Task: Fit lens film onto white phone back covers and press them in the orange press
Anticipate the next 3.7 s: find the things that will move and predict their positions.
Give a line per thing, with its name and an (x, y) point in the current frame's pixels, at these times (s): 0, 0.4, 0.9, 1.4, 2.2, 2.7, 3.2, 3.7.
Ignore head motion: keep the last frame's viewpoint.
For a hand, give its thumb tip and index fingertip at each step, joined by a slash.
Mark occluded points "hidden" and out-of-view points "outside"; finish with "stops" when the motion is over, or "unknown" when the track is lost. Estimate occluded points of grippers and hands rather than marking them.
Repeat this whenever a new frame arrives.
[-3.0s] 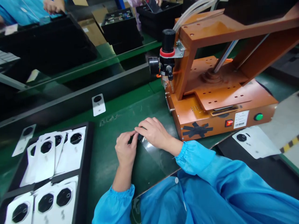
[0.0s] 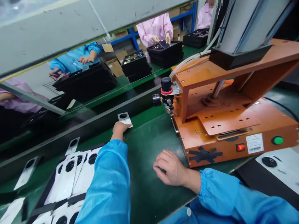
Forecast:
white phone back cover: hidden (145, 171) (157, 178) (156, 178) (156, 177) (155, 177) (198, 212) outside
clear lens film: hidden (153, 156) (154, 166) (153, 166) (153, 166) (153, 167) (182, 197) (291, 162)
right hand: (156, 166)/(155, 167) (158, 152)/(159, 153) (153, 160)/(154, 162) (152, 162)/(154, 164) (153, 160)/(155, 162) (160, 193)/(157, 177) outside/(199, 223) outside

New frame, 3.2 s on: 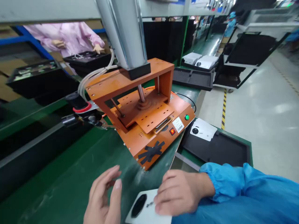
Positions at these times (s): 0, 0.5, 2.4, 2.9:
white phone back cover: (150, 208) (195, 134) (155, 119) (155, 119)
clear lens film: (141, 205) (185, 127) hidden hidden
left hand: (120, 181)/(118, 170) (148, 138)/(147, 138) unknown
right hand: (166, 218)/(160, 215) (212, 146)/(201, 143) (181, 167)/(174, 158) (197, 124)/(189, 115)

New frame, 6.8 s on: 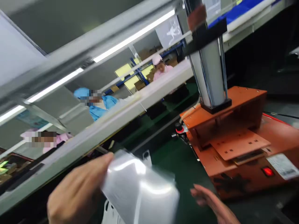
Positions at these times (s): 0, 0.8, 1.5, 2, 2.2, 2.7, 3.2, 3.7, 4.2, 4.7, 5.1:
white phone back cover: (147, 159) (147, 159) (147, 159) (150, 172) (152, 179) (158, 203) (158, 205) (158, 205) (158, 202) (181, 218) (181, 218)
stack of clear film sheets: (139, 190) (187, 180) (191, 171) (189, 173) stops
clear lens film: hidden hidden hidden hidden hidden hidden hidden (188, 190) (181, 194) (174, 208) (172, 207)
left hand: (102, 173)/(113, 160) (181, 190)/(178, 174) (193, 189)/(190, 174) unknown
right hand: (198, 202)/(188, 189) (196, 190)/(192, 175) (204, 220)/(194, 198) outside/(194, 209) outside/(195, 205) outside (205, 217)/(200, 211) (207, 221)/(207, 220) (184, 206)/(187, 210) (171, 193)/(172, 197) (170, 200)/(173, 204)

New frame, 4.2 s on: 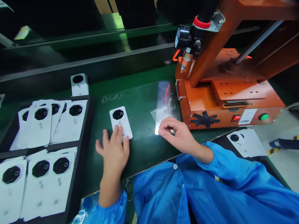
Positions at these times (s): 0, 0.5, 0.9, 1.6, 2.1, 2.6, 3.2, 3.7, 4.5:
white phone back cover: hidden hidden hidden hidden hidden (264, 86) (229, 100) (210, 160) (216, 146)
white phone back cover: (121, 123) (144, 137) (143, 137) (143, 137) (140, 135) (191, 155) (284, 112) (233, 95) (236, 96)
clear lens film: (158, 121) (141, 130) (138, 129) (138, 129) (137, 128) (182, 147) (284, 97) hidden hidden
left hand: (130, 139)/(125, 129) (148, 155)/(143, 143) (148, 154)/(144, 142) (148, 154)/(143, 142) (144, 155)/(140, 143) (191, 114)/(189, 107) (230, 102)/(226, 98) (200, 160)/(202, 160) (201, 145)/(201, 144)
right hand: (159, 130)/(161, 134) (140, 119)/(141, 122) (136, 124)/(139, 128) (138, 123)/(140, 126) (142, 143)/(140, 130) (205, 182)/(199, 173) (281, 137)/(276, 124) (233, 100)/(222, 96) (283, 114)/(281, 103)

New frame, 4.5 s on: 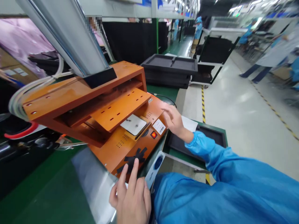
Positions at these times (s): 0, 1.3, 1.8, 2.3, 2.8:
white phone back cover: (155, 169) (184, 126) (184, 129) stops
stack of clear film sheets: (96, 184) (96, 184) (96, 184) (96, 184) (92, 171)
clear lens film: hidden hidden (105, 202) outside outside
left hand: (145, 183)/(146, 182) (167, 211)/(170, 200) (96, 215)/(98, 204) outside outside
right hand: (163, 115)/(157, 109) (184, 131)/(184, 129) (174, 145)/(170, 143) (136, 214)/(127, 217) (106, 209)/(101, 204)

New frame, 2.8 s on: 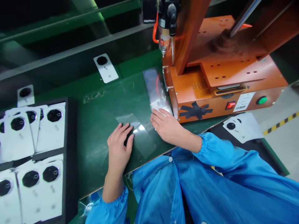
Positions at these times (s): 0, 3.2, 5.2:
white phone back cover: hidden (117, 59) (95, 109)
stack of clear film sheets: (157, 95) (161, 101) (161, 101)
clear lens film: (135, 131) (143, 120) (143, 120)
left hand: (132, 136)/(133, 128) (123, 68)/(111, 61) unknown
right hand: (154, 125)/(151, 120) (156, 150)/(157, 149) (161, 148)/(159, 150)

